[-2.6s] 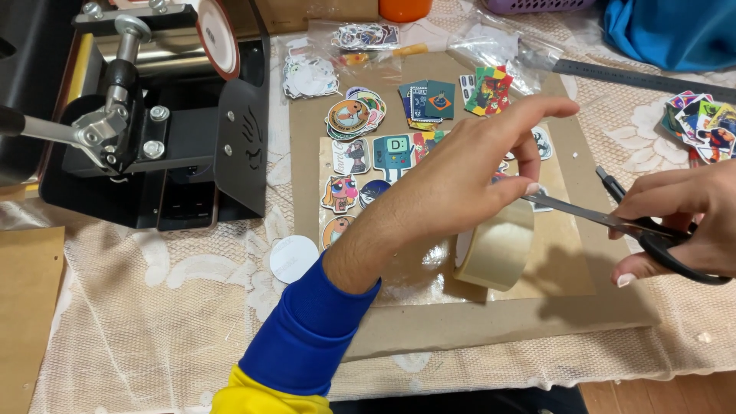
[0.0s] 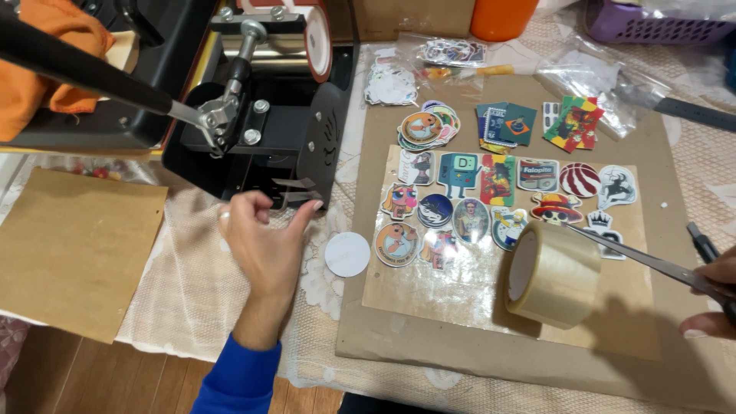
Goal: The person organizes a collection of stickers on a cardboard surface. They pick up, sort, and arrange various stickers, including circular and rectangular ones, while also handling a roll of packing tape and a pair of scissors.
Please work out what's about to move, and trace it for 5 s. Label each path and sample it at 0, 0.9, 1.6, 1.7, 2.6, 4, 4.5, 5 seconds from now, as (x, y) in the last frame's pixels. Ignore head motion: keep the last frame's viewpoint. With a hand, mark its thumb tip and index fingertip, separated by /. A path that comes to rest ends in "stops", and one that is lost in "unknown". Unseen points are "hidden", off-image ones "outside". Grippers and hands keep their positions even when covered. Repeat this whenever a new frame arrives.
black-handled scissors: hidden (682, 272) (613, 296) (586, 300) (711, 352) (734, 273) (719, 262) outside
roll of clear packing tape: (552, 275) (548, 280) (539, 270) (536, 268) (541, 267) (530, 273) (528, 269) (525, 268)
left hand: (316, 203)/(272, 211) (572, 245)/(589, 241) (590, 232)/(587, 230) (587, 230)/(585, 229) (652, 268)/(643, 265) (646, 238)/(639, 239) (591, 245)/(690, 137) (602, 238)/(658, 128)

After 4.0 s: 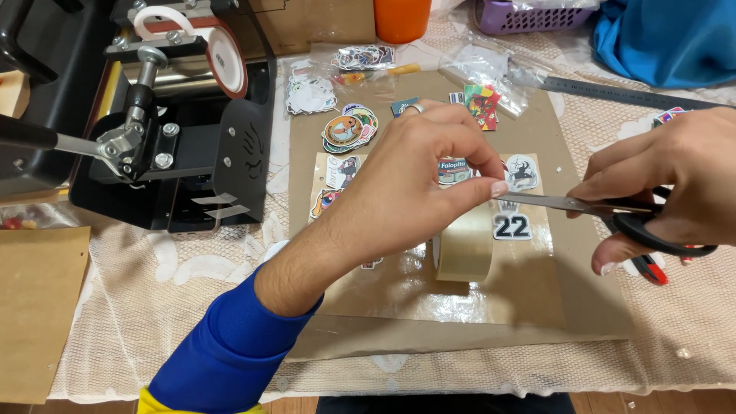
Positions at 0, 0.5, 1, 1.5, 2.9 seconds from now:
black-handled scissors: (604, 208) (591, 201) (624, 203) (582, 209) (587, 196)
roll of clear packing tape: (463, 244) (463, 241) (462, 242) (464, 241) (482, 228)
small strip of clear tape: hidden hidden hidden (466, 189) (211, 175)
left hand: (505, 184)/(499, 185) (473, 200)/(514, 93) (481, 192)/(497, 91) (480, 188)/(497, 90) (227, 169)/(131, 93)
right hand: (594, 266)/(570, 211) (585, 247)/(576, 190) (639, 269)/(623, 194) (578, 261)/(568, 213) (598, 243)/(580, 195)

